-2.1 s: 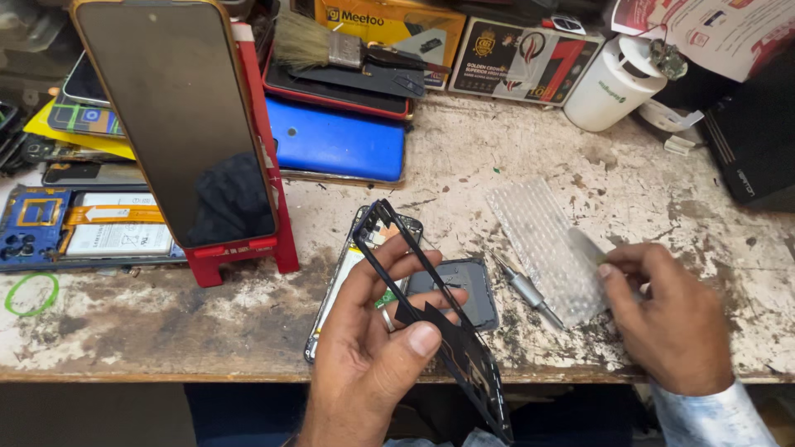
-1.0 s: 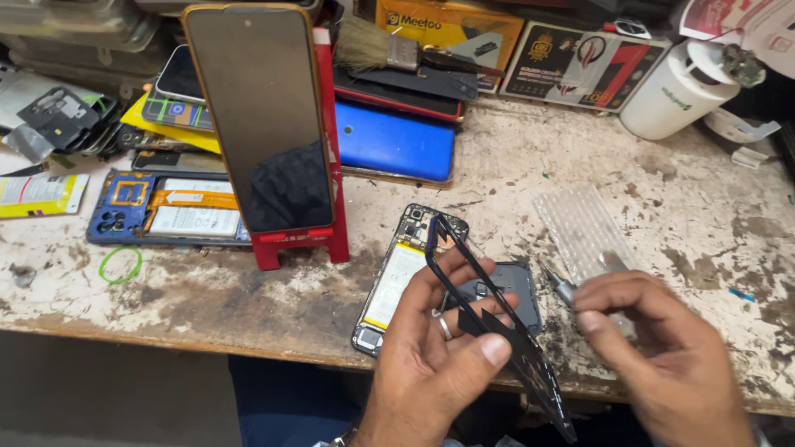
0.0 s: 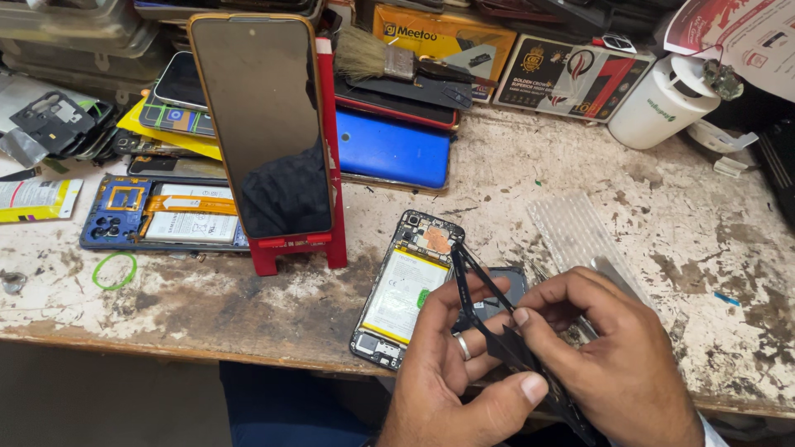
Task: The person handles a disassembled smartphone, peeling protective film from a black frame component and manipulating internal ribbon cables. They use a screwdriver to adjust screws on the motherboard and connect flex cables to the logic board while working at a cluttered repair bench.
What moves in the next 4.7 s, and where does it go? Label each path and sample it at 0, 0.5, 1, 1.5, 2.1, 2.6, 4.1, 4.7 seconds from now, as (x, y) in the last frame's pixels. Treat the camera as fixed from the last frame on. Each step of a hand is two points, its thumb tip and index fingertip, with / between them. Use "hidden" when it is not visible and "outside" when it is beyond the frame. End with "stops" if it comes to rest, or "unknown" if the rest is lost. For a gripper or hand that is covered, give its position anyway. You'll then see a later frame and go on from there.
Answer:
black phone mid-frame: (515, 345) (515, 344) (516, 347) (515, 340) (512, 333) (515, 337) (509, 330) (509, 333)
left hand: (525, 385)/(488, 283) (525, 385)/(488, 281) (528, 390)/(493, 286) (519, 377)/(480, 277) (497, 343)/(472, 272) (507, 355)/(477, 275) (493, 336)/(472, 273) (499, 339)/(474, 275)
right hand: (525, 323)/(531, 310) (525, 319)/(526, 305) (519, 319)/(516, 304) (525, 320)/(516, 305) (537, 316)/(527, 300) (527, 321)/(521, 306) (531, 317)/(520, 299) (526, 326)/(527, 308)

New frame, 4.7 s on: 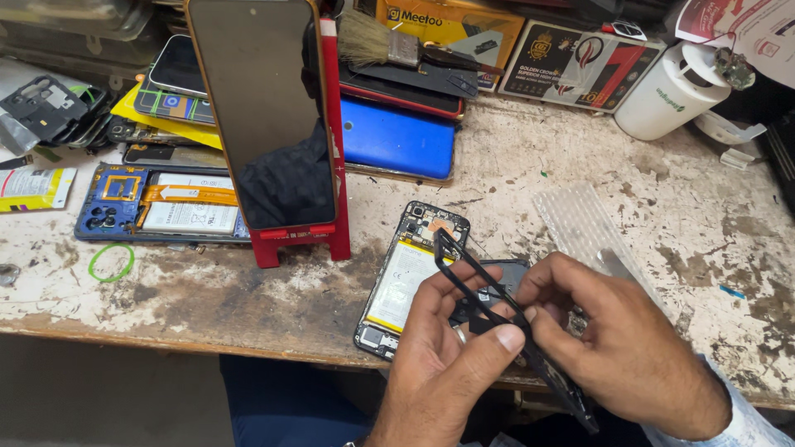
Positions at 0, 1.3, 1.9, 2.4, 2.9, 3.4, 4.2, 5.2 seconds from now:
black phone mid-frame: (512, 328) hidden hidden (510, 326) (524, 327) (528, 328) (530, 329) (524, 325)
left hand: (504, 335)/(477, 269) (481, 376)/(457, 330) (477, 373)/(455, 327) (512, 347)/(484, 276) (533, 341)/(496, 267) (546, 358)/(503, 269) (537, 352)/(511, 275) (524, 336)/(498, 263)
right hand: (529, 321)/(530, 303) (509, 417)/(504, 398) (502, 404)/(497, 384) (534, 313)/(538, 287) (535, 304)/(540, 281) (526, 297)/(541, 279) (539, 299)/(551, 274) (534, 303)/(538, 283)

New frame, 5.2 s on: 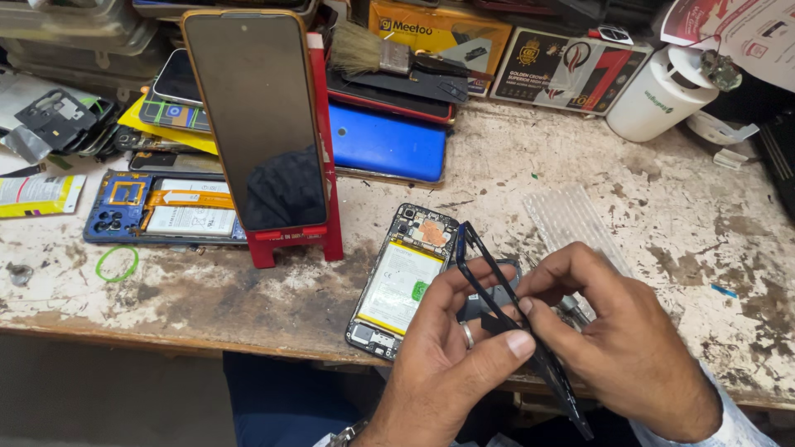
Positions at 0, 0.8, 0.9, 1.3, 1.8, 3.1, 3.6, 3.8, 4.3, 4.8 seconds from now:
black phone mid-frame: (519, 328) (518, 326) (520, 328) (512, 320) (532, 324) (588, 337) (593, 332) (594, 335) (587, 322) (586, 327)
left hand: (515, 339)/(493, 267) (524, 351)/(492, 266) (528, 355)/(498, 271) (502, 327)/(479, 260) (409, 286)/(473, 250) (510, 334)/(490, 328) (505, 338)/(490, 333) (508, 337)/(493, 328) (504, 324)/(489, 328) (503, 325)/(494, 324)
right hand: (530, 307)/(535, 287) (535, 312)/(535, 289) (532, 310)/(534, 289) (533, 306)/(526, 287) (561, 303)/(567, 288) (558, 324)/(579, 281) (563, 321)/(607, 251) (552, 329)/(586, 247) (553, 303)/(582, 244) (554, 306)/(588, 245)

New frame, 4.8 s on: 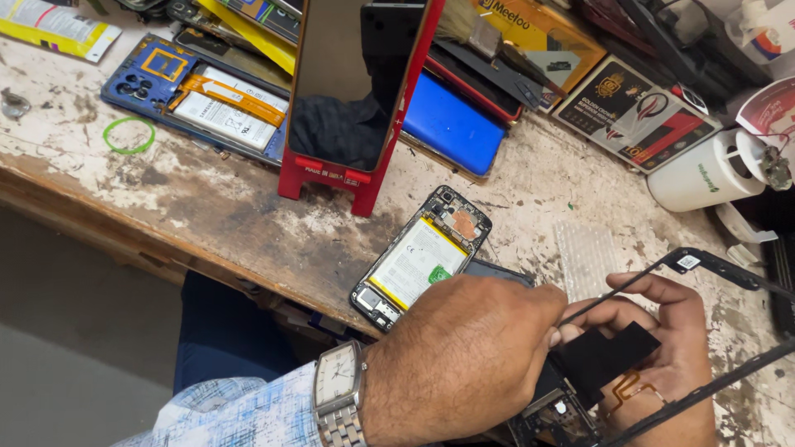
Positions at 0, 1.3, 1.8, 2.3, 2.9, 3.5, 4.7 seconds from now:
black phone mid-frame: (615, 366) (618, 362) (623, 366) (623, 364) (614, 357) (520, 293) (519, 355)
left hand: (551, 341)/(535, 337) (536, 343)/(530, 334) (529, 359)/(532, 338) (529, 352)/(531, 338) (550, 343)/(533, 337) (591, 306)/(585, 295) (603, 341)/(605, 320)
right hand: (570, 335)/(623, 287) (588, 359)/(630, 287) (588, 357)/(636, 290) (588, 345)/(630, 298) (581, 351)/(616, 295) (562, 361)/(573, 336) (571, 361)/(582, 340)

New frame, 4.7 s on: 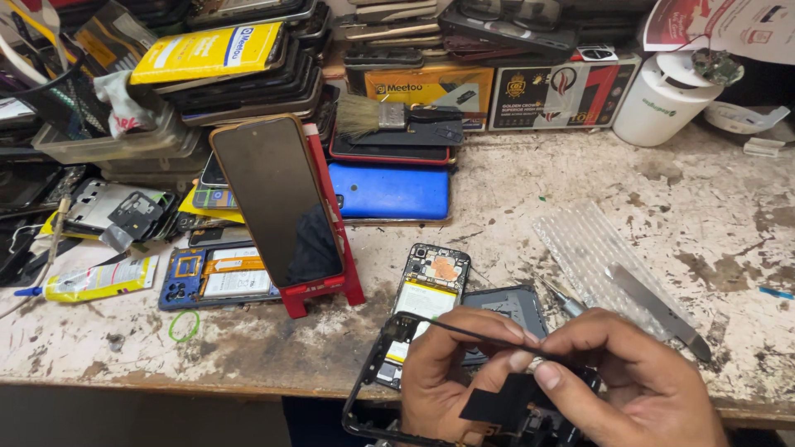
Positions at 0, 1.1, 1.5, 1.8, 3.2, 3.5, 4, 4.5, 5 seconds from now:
black phone mid-frame: (478, 391) (531, 371) (539, 377) (539, 377) (540, 348) (545, 348) (546, 351) (530, 353) (528, 354)
left hand: (523, 355)/(511, 338) (381, 317)/(446, 283) (529, 383)/(518, 339) (532, 377)/(519, 351) (528, 372)/(534, 359) (523, 369)/(533, 357) (533, 360)/(509, 341) (528, 351)/(505, 327) (525, 347)/(503, 323)
right hand: (549, 373)/(552, 348) (575, 352)/(592, 347) (555, 359)/(577, 351) (556, 364)/(581, 356) (560, 354)/(579, 336) (556, 352)/(578, 335) (561, 348)/(583, 339) (552, 353)/(569, 341) (555, 351)/(569, 338)

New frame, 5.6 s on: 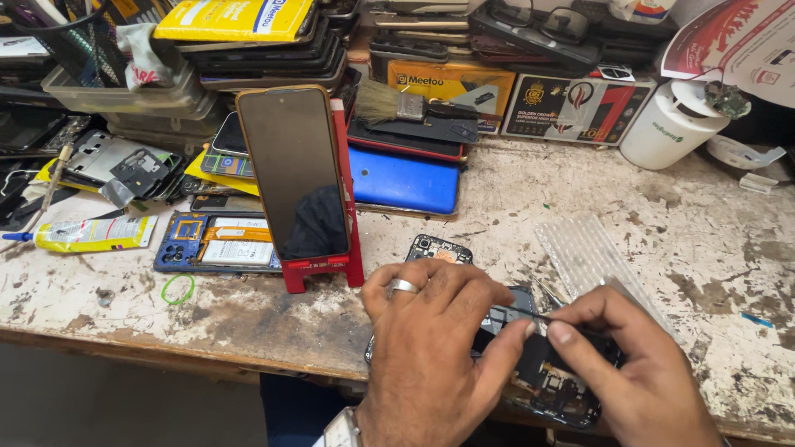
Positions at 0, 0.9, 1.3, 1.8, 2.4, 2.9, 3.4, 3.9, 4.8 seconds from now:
black phone mid-frame: (522, 350) (516, 340) (517, 332) (523, 334) (531, 337) (533, 344) stops
left hand: (525, 334)/(504, 292) (497, 353)/(457, 257) (509, 335)/(463, 253) (520, 340)/(471, 255) (506, 341)/(476, 258) (494, 325)/(481, 256) (518, 345)/(483, 260) (502, 339)/(485, 260) (481, 337)/(491, 264)
right hand: (562, 337)/(564, 331) (555, 322)/(548, 326) (545, 328)/(544, 304) (549, 336)/(541, 308) (551, 342)/(548, 321) (555, 342)/(548, 330) (561, 348)/(567, 323) (572, 351)/(581, 344) (562, 350)/(558, 333)

